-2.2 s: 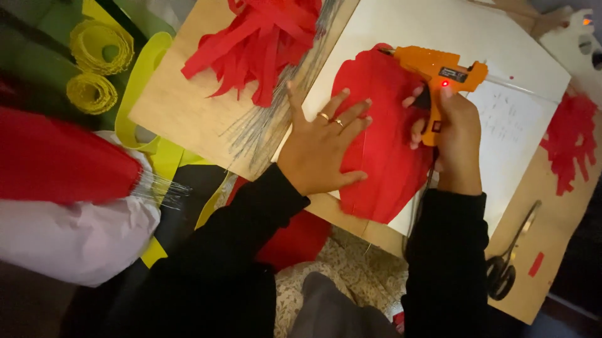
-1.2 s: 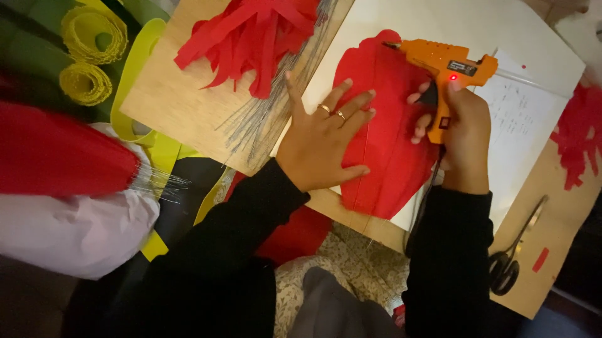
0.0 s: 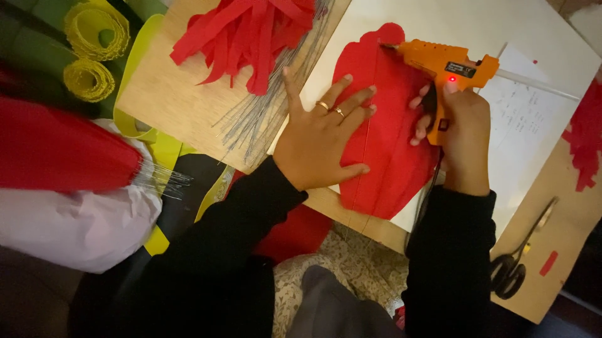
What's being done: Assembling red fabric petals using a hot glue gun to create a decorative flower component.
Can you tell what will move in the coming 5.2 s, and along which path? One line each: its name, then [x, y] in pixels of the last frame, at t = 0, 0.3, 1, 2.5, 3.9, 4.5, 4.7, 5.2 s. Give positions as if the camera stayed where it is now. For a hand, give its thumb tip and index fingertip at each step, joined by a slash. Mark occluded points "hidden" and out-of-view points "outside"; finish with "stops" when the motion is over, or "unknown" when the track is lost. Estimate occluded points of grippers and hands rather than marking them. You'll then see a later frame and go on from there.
orange hot glue gun: [448, 68] [449, 68] [442, 75] [435, 78] stops
right hand: [448, 81]/[420, 96] [446, 79]/[422, 99] [435, 89]/[419, 118] [429, 94]/[413, 129] [428, 98]/[414, 130] stops

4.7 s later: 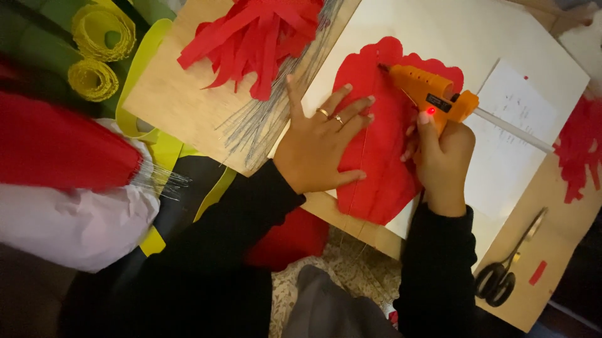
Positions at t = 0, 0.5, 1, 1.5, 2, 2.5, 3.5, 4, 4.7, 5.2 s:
orange hot glue gun: [432, 93] [430, 94] [430, 95] [432, 99] [435, 101] [434, 101] [434, 100] [561, 140] [536, 158] [536, 158]
right hand: [426, 110]/[406, 138] [423, 111]/[408, 141] [423, 113]/[409, 140] [425, 116]/[413, 146] [428, 116]/[414, 147] [427, 117]/[414, 149] [427, 117]/[416, 146] [564, 150]/[526, 146] [442, 85]/[450, 81] outside

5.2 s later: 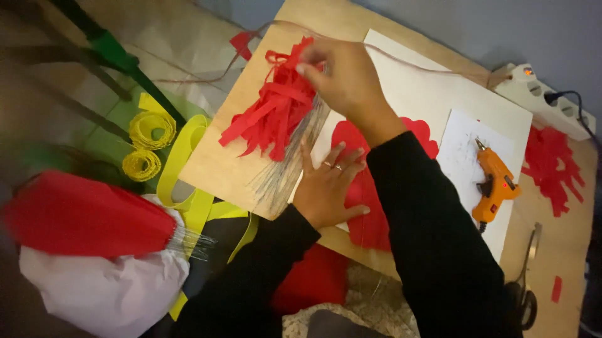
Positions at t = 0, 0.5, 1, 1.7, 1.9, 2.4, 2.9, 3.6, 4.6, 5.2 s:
narrow red fabric strip: [303, 68] [369, 78] [402, 193] [404, 208] [394, 203] [396, 214] [383, 198] [378, 183] [373, 171] [369, 174]
right hand: [300, 67]/[299, 65] [371, 32]/[377, 38] [402, 219]/[412, 197] [433, 193]/[422, 186] [446, 194]/[436, 186] [414, 225]/[414, 221] [388, 137]/[386, 131] [374, 126]/[369, 122] [378, 114]/[372, 114] [364, 132]/[361, 123]

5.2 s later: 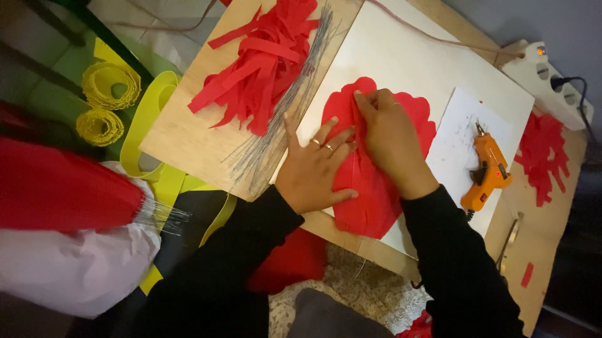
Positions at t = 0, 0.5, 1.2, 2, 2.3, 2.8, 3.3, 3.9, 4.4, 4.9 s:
orange hot glue gun: [491, 167] [491, 167] [491, 167] [491, 167] [491, 167] [491, 167] [491, 167] [491, 167] [491, 167] [501, 175]
narrow red fabric strip: [359, 155] [360, 155] [362, 160] [361, 158] [360, 157] [367, 148] [375, 149] [360, 68] [365, 56] [365, 56]
left hand: [356, 193]/[352, 145] [358, 194]/[353, 147] [359, 194]/[352, 146] [358, 194]/[354, 147] [358, 194]/[354, 147] [357, 197]/[355, 145] [356, 198]/[365, 115] [353, 199]/[356, 141] [354, 202]/[354, 138] [356, 196]/[357, 143]
right hand: [359, 107]/[356, 96] [365, 95]/[357, 90] [355, 106]/[359, 108] [349, 100]/[358, 108] [357, 86]/[361, 100] [364, 180]/[375, 161] [389, 147]/[392, 122] [377, 33]/[365, 21] [488, 121]/[479, 148] [472, 190]/[483, 212]

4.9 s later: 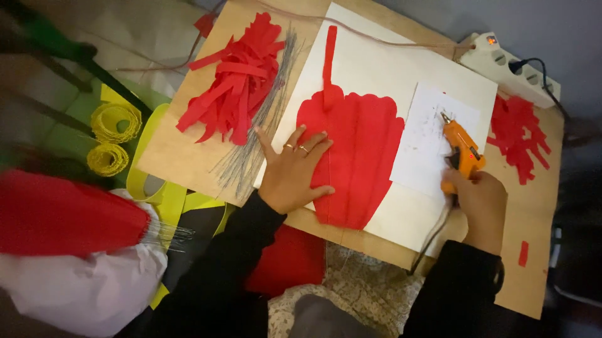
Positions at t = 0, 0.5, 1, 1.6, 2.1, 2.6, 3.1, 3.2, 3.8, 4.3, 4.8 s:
orange hot glue gun: [465, 152] [476, 143] [380, 123] [357, 124] [355, 126] [356, 125] [363, 128] stops
right hand: [446, 172]/[461, 192] [460, 180]/[460, 146] [395, 137]/[373, 144] [365, 142]/[356, 149] [365, 143]/[356, 149] [364, 143]/[356, 149] [367, 148]/[359, 156] [367, 148]/[357, 156] [365, 147]/[357, 155] stops

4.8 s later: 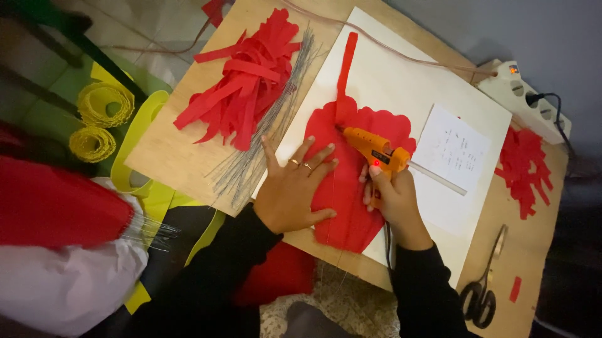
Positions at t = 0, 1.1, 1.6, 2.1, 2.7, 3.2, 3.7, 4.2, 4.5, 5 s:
orange hot glue gun: [377, 151] [379, 152] [380, 151] [382, 156] [383, 158] [381, 159] [380, 159] [379, 160] [381, 162] [382, 164]
right hand: [373, 166]/[361, 176] [373, 164]/[364, 174] [374, 167]/[366, 179] [373, 167]/[366, 180] [375, 173]/[368, 182] [372, 172]/[366, 184] [372, 173]/[366, 185] [369, 173]/[363, 189] [372, 176]/[367, 188] [374, 177]/[367, 193]

